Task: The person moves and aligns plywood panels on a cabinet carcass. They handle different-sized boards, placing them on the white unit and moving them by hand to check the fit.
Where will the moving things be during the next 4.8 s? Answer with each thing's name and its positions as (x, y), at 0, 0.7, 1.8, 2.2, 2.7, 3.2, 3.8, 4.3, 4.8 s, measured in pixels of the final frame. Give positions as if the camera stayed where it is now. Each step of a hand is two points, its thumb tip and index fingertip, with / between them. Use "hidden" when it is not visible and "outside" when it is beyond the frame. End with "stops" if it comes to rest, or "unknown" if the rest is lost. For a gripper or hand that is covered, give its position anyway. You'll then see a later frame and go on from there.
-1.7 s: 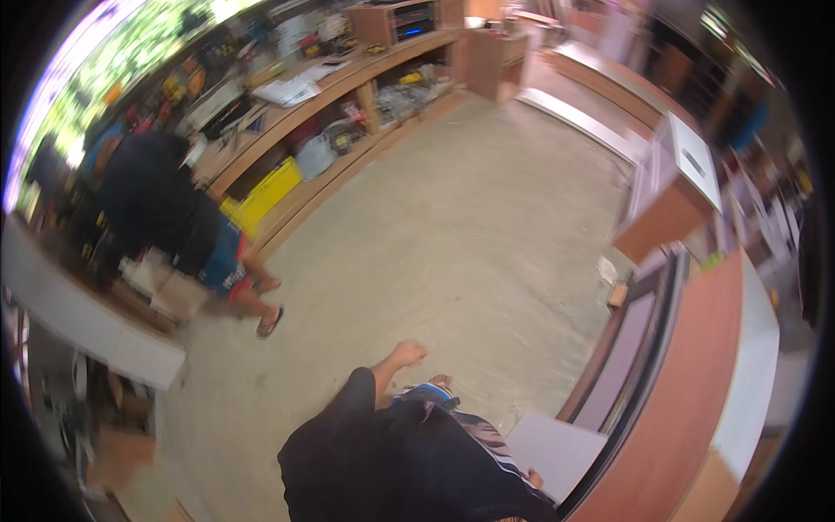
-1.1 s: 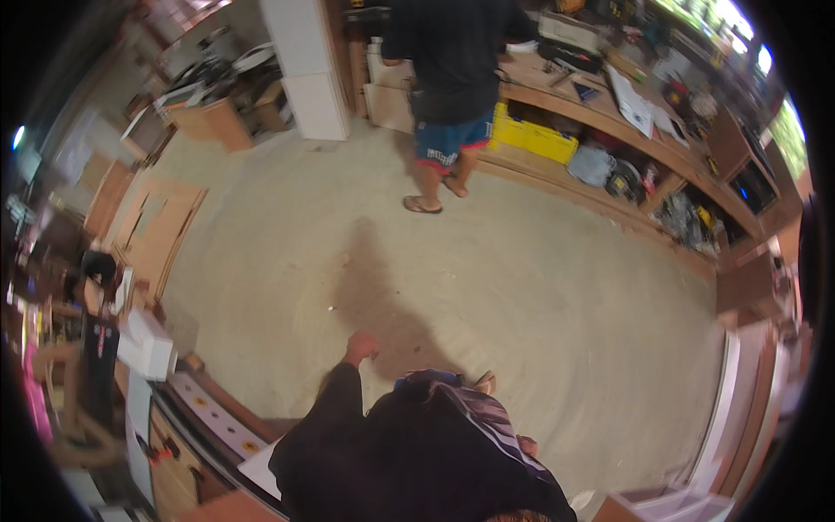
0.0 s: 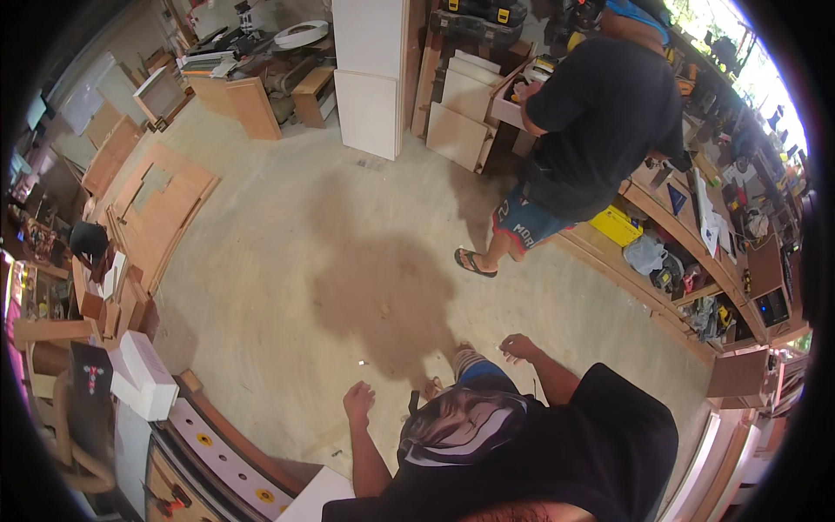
tall white laminated board: (369, 37) (369, 37) (369, 37) outside outside outside outside outside outside
left hand: (366, 385)/(365, 381) (326, 314)/(326, 317) (280, 116)/(280, 120) (335, 18)/(337, 14) (342, 3)/outside (331, 8)/(333, 2) (317, 14)/(327, 4) (313, 32)/(324, 29) (318, 13)/(322, 8)
right hand: (499, 348)/(501, 348) (372, 192)/(377, 195) (344, 89)/(350, 89) outside outside outside outside outside outside

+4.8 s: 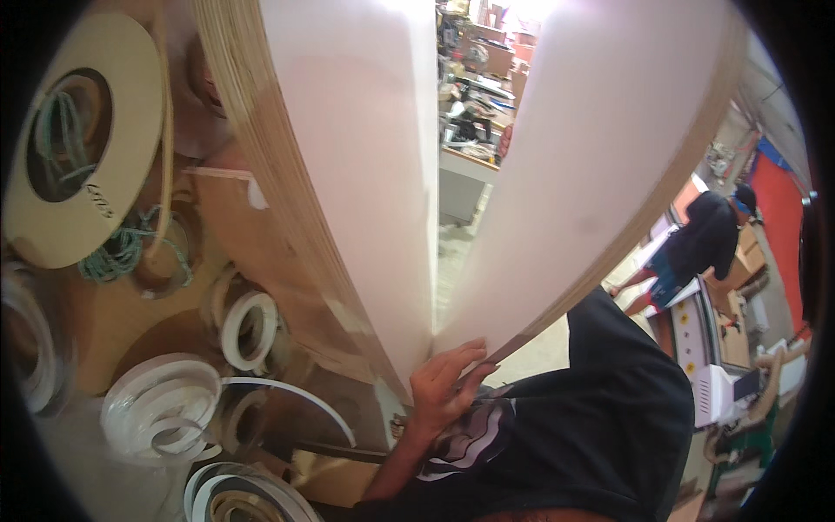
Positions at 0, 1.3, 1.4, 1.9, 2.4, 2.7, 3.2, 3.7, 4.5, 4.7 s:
tall white laminated board: (594, 157) (542, 360) stops
smaller plywood panel: outside outside outside outside outside outside outside outside (625, 420) (639, 373)
left hand: (487, 365)/(479, 352) (456, 430)/(428, 453) (466, 473)/(449, 498) outside outside outside outside/(583, 520) (551, 521)/(546, 513) (567, 398)/(578, 405) (585, 356)/(593, 357)
right hand: (535, 120)/(509, 119) (432, 236)/(426, 222) (435, 308)/(427, 298) outside outside outside outside outside (670, 473)/(672, 468) (691, 424)/(692, 419)

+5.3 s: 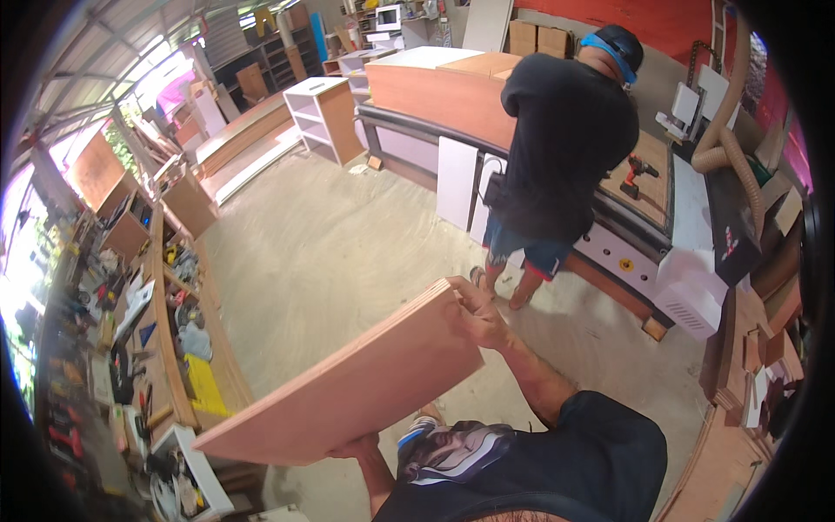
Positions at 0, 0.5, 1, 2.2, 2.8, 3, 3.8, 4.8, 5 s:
smaller plywood panel: (359, 385) (343, 236) (325, 139) (437, 75) (442, 80) (441, 82) (438, 60) (232, 356) (225, 418)
left hand: (319, 444)/(323, 409) (284, 258)/(300, 246) (290, 136)/(294, 137) (426, 54)/(426, 59) (435, 61)/(436, 66) (435, 61)/(437, 67) (420, 46)/(425, 49) (321, 241)/(328, 262) (330, 412)/(323, 432)
right hand: (447, 308)/(433, 291) (427, 177)/(426, 142) (390, 123)/(401, 118) (424, 75)/(423, 81) (430, 71)/(426, 77) (430, 73)/(425, 79) (408, 74)/(420, 81) (237, 253)/(224, 271) (222, 260)/(211, 283)

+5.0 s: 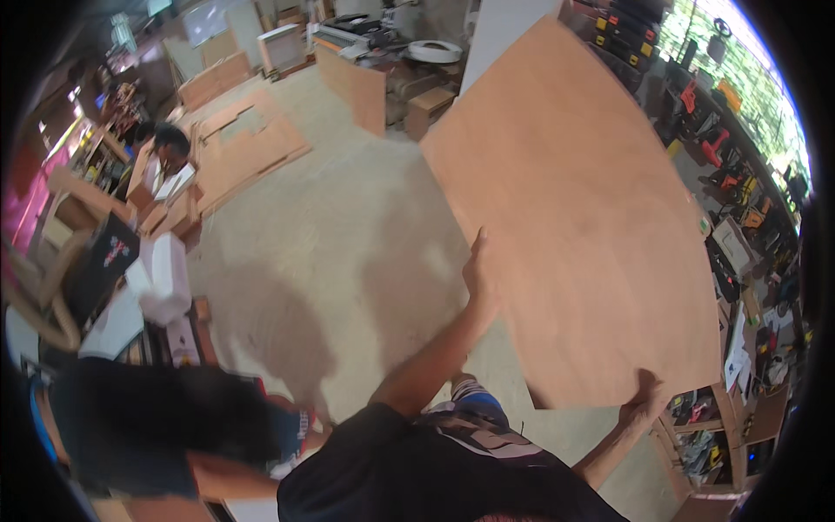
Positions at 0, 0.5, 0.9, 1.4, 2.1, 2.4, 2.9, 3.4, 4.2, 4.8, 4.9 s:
smaller plywood panel: (587, 228) (471, 151) (408, 103) (354, 78) (341, 101) (330, 103) (322, 109) (343, 107) (372, 107) hidden hidden
larger plywood panel: (369, 100) (369, 100) (369, 100) (369, 100) (371, 100) (373, 102) (364, 113) (366, 132) (307, 179) (331, 195) (343, 200)
left hand: (485, 240)/(494, 237) (434, 185)/(452, 190) (394, 135)/(413, 143) (356, 73)/(365, 86) (333, 101)/(333, 105) (321, 102)/(321, 105) (312, 105)/(314, 110) (338, 103)/(338, 107) (362, 92)/(363, 97) (406, 166)/(406, 176) (395, 189)/(394, 198)
right hand: (662, 385)/(665, 360) (491, 126)/(491, 126) (414, 79)/(414, 80) (361, 82)/(362, 82) (372, 89)/(377, 82) (369, 93)/(376, 85) (363, 99)/(364, 101) (350, 117)/(352, 119) (284, 149)/(277, 153) (320, 165)/(314, 172) (329, 165)/(323, 171)

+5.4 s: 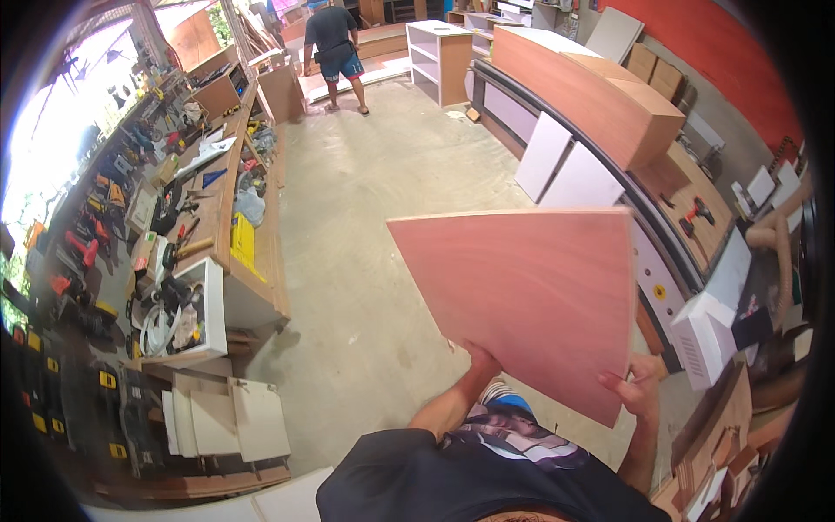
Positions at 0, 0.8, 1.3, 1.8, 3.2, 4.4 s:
larger plywood panel: (535, 294) (426, 100) (440, 63) (473, 23) (554, 39) (557, 40)
left hand: (462, 333)/(490, 325) (382, 164)/(390, 152) (395, 85)/(403, 82) (432, 27)/(436, 29) (563, 46)/(560, 50) (563, 45)/(562, 51)
right hand: (600, 377)/(607, 368) (508, 88)/(523, 76) (510, 92)/(515, 88) (512, 75)/(513, 81) (546, 59)/(542, 61) (549, 56)/(544, 58)

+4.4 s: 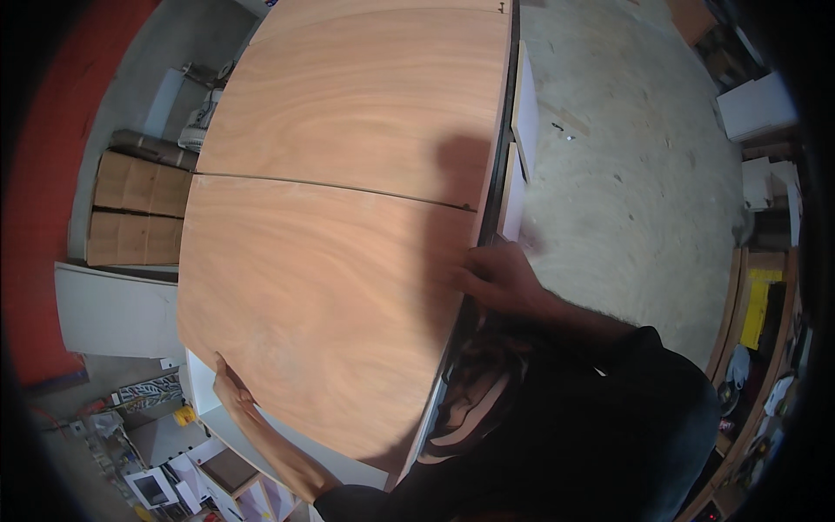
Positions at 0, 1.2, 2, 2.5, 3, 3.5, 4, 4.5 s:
larger plywood panel: (320, 313) (322, 283) (318, 311) (336, 292) (317, 295) (321, 297) (322, 362) (316, 341)
left hand: (215, 354)/(228, 349) (200, 243)/(187, 251) (178, 205)/(175, 218) (203, 191)/(188, 190) (233, 362)/(234, 382) (232, 375)/(235, 371) (404, 458)/(362, 453) (406, 438)/(381, 449)
right hand: (453, 271)/(475, 285) (481, 284)/(487, 274) (472, 296)/(490, 277) (474, 288)/(484, 277) (501, 182)/(498, 198) (497, 153)/(488, 171) (477, 229)/(469, 238) (491, 321)/(492, 310)

